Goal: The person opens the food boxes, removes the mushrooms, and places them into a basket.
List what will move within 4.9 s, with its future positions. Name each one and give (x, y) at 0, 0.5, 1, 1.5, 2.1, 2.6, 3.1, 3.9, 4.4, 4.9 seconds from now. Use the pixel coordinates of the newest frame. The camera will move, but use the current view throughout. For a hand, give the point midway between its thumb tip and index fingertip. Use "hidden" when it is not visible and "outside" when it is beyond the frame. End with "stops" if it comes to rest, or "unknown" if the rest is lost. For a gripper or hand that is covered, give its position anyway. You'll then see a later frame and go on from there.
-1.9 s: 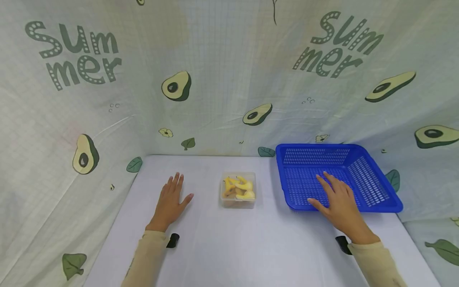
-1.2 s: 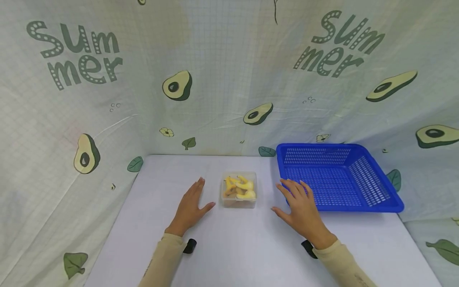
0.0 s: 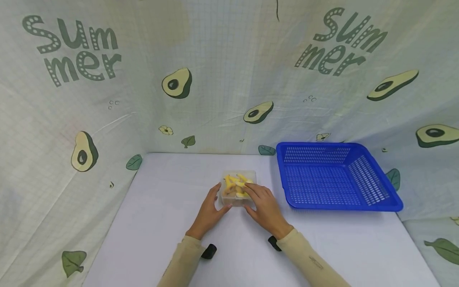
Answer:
right hand: (245, 200) (241, 199) (241, 198) (240, 198) (241, 197) (241, 197) (241, 198) (242, 197) (245, 186) (253, 174)

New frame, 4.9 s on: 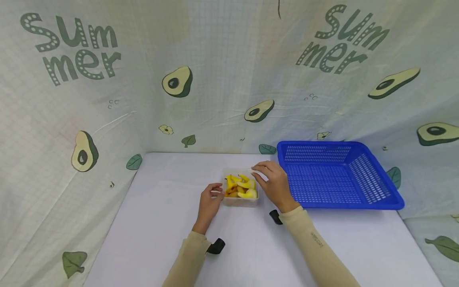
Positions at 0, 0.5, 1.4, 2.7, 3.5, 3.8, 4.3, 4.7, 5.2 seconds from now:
right hand: (254, 173) (254, 163) (254, 153) (246, 192) (240, 199) (241, 199) (241, 199) (241, 195) (244, 194)

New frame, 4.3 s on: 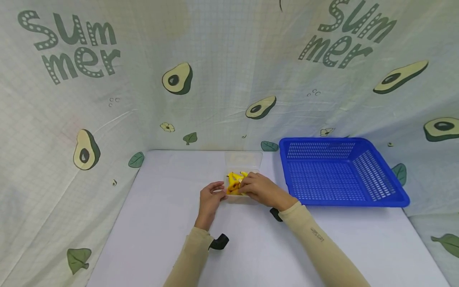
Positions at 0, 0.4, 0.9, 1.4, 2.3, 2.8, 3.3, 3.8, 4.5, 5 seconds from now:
yellow mushroom: hidden (246, 191) (252, 188) (253, 189) (293, 172) (318, 169) stops
right hand: (243, 197) (243, 193) (246, 192) (252, 193) (294, 180) (323, 173) (305, 177) (270, 190) (246, 187) (241, 186)

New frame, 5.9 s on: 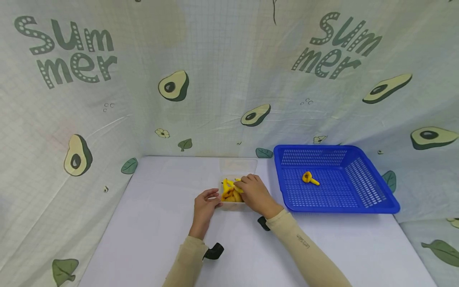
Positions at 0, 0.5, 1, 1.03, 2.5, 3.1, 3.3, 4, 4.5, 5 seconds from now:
yellow mushroom: (239, 189) (242, 190) (257, 192) (258, 192) (318, 198) stops
right hand: (238, 192) (240, 196) (254, 194) (256, 194) (315, 182) (276, 195) (266, 197) (240, 196) (232, 194) (229, 194)

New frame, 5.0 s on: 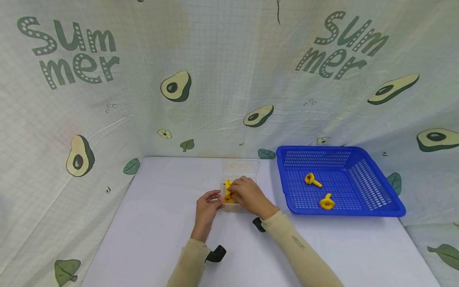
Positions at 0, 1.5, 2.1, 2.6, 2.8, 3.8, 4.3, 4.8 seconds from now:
yellow mushroom: (229, 189) (258, 188) (290, 183) (305, 195) (296, 196) stops
right hand: (231, 196) (264, 198) (297, 194) (313, 188) (310, 191) (260, 199) (247, 192) (241, 191)

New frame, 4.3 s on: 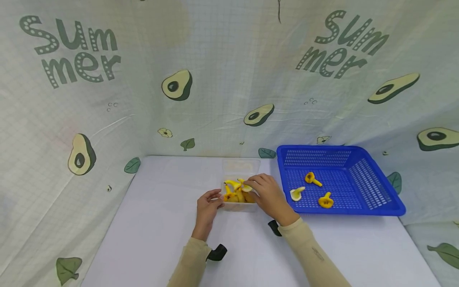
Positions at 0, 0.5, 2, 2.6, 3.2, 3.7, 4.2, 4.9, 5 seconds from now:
right hand: (248, 191) (241, 190) (241, 189) (247, 189) (253, 190) (253, 186) (251, 186) (258, 190) (260, 190)

